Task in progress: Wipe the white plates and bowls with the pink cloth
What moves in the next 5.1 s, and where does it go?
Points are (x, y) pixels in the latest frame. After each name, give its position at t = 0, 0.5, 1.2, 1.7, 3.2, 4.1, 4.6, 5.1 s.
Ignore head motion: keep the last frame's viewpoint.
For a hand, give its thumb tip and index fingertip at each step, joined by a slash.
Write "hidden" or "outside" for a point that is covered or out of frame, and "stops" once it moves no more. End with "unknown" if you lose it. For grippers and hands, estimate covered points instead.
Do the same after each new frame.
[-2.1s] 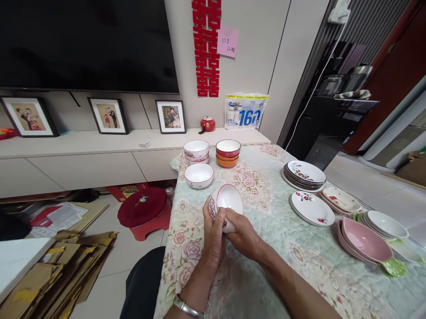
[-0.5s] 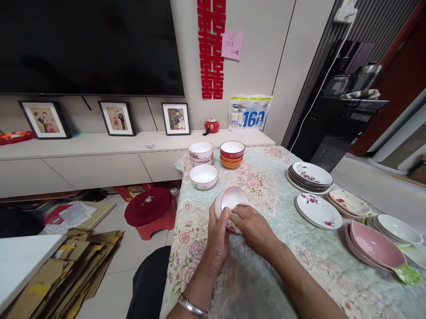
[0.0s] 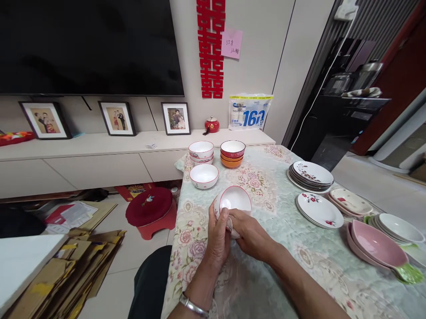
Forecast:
white floral bowl with red rim: (233, 205) (234, 202) (229, 205) (240, 208) (239, 218) (247, 217) (243, 219) (241, 218)
pink cloth: (230, 225) (236, 218) (237, 209) hidden (246, 217) (267, 206) (259, 214) (258, 215)
left hand: (225, 207)/(218, 195) (229, 210)/(217, 196) (224, 206)/(218, 196) (232, 209)/(225, 197) (247, 224)/(233, 201) (251, 227)/(240, 200) (248, 227)/(234, 201) (242, 218)/(227, 199)
right hand: (235, 229)/(223, 226) (230, 226)/(225, 225) (240, 220)/(229, 211) unknown

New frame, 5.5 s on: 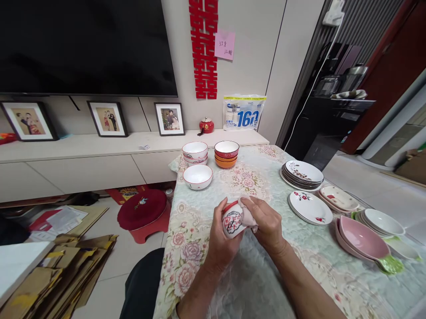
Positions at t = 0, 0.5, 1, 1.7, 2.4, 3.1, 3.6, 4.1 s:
pink cloth: (248, 215) (253, 210) (252, 211) (253, 209) (253, 210) (247, 217) (249, 222) (253, 206)
left hand: (244, 228)/(228, 199) (237, 219)/(223, 199) (239, 222)/(225, 199) (233, 218)/(219, 199) (234, 220)/(218, 199) (240, 228)/(227, 199) (219, 210)/(212, 200) (221, 208)/(227, 202)
right hand: (247, 212)/(240, 200) (242, 208)/(241, 208) (248, 210)/(242, 199) (241, 210)/(242, 212) (241, 210)/(239, 208) (247, 212)/(239, 201) (240, 210)/(236, 214) (249, 208)/(248, 197)

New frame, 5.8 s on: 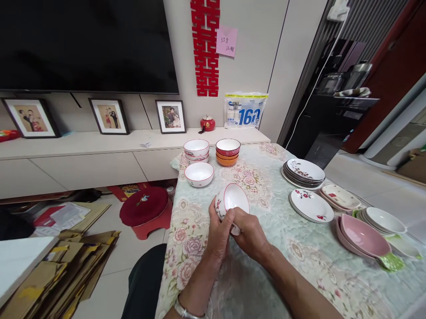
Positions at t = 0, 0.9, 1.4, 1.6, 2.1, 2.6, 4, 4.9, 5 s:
white floral bowl with red rim: (232, 202) (230, 207) (239, 213) (239, 217) (245, 215) (245, 224) (248, 223) (251, 229) (251, 228)
pink cloth: (235, 227) (249, 201) (252, 195) (244, 202) (247, 192) (240, 202) (251, 197) (247, 201) (248, 200)
left hand: (230, 209)/(217, 197) (225, 206)/(219, 198) (243, 223)/(227, 197) (248, 225)/(236, 198) (240, 227)/(230, 198) (233, 229)/(230, 201) (245, 228)/(229, 200) (246, 224)/(231, 201) (242, 221)/(230, 202)
right hand: (233, 223)/(228, 225) (258, 208)/(247, 197) (263, 191)/(249, 195) (257, 205)/(243, 200) (258, 192)/(252, 196) (250, 203)/(242, 199) (253, 203)/(247, 197) (251, 204)/(244, 198) (249, 204)/(245, 199)

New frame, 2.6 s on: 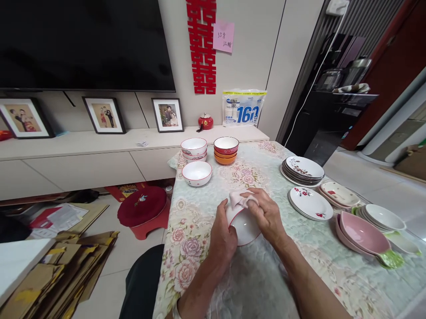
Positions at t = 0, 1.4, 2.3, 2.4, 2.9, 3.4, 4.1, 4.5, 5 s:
white floral bowl with red rim: (244, 223) (248, 223) (250, 228) (251, 228) (230, 211) (226, 203) (259, 186) (273, 182) (276, 177)
pink cloth: (238, 202) (251, 196) (247, 200) (247, 199) (257, 224) (256, 252) stops
left hand: (232, 229)/(229, 200) (244, 227)/(227, 200) (245, 224)/(230, 200) (241, 221)/(229, 201) (213, 208)/(209, 201) (214, 205)/(214, 200) (242, 217)/(231, 203) (247, 226)/(244, 215) (247, 226)/(244, 215)
right hand: (249, 202)/(241, 198) (252, 202)/(246, 196) (250, 203)/(243, 197) (248, 203)/(244, 198) (245, 219)/(246, 226) (251, 199)/(244, 203) (260, 199)/(259, 196) (271, 193)/(271, 192) (272, 182)/(274, 182)

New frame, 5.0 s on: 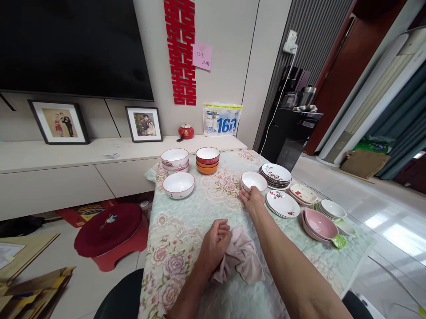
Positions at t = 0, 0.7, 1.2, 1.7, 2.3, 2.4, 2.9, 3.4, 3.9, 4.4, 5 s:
white floral bowl with red rim: (179, 184) (179, 184) (179, 184) (179, 184) (179, 184) (179, 185) (187, 187) (201, 202) (209, 206) (208, 211) (217, 203)
pink cloth: (241, 255) (241, 255) (241, 255) (241, 255) (241, 255) (241, 255) (241, 255) (232, 259) (230, 212) (215, 210) (218, 230)
left hand: (230, 232)/(227, 223) (231, 232)/(229, 224) (231, 233)/(229, 224) (231, 232)/(229, 224) (179, 190)/(174, 194) (175, 183)/(172, 188) (190, 199)/(177, 186) (203, 217)/(189, 200) (210, 222)/(198, 202) (217, 221)/(204, 202) (211, 210)/(202, 200)
right hand: (251, 188)/(253, 188) (253, 186)/(255, 187) (254, 187)/(257, 188) (244, 188)/(244, 191) (227, 201)/(226, 198) (226, 201)/(226, 199) (223, 201)/(222, 201) (225, 265)/(211, 253) (241, 199)/(241, 193) (221, 214)/(211, 202) (215, 227)/(205, 216)

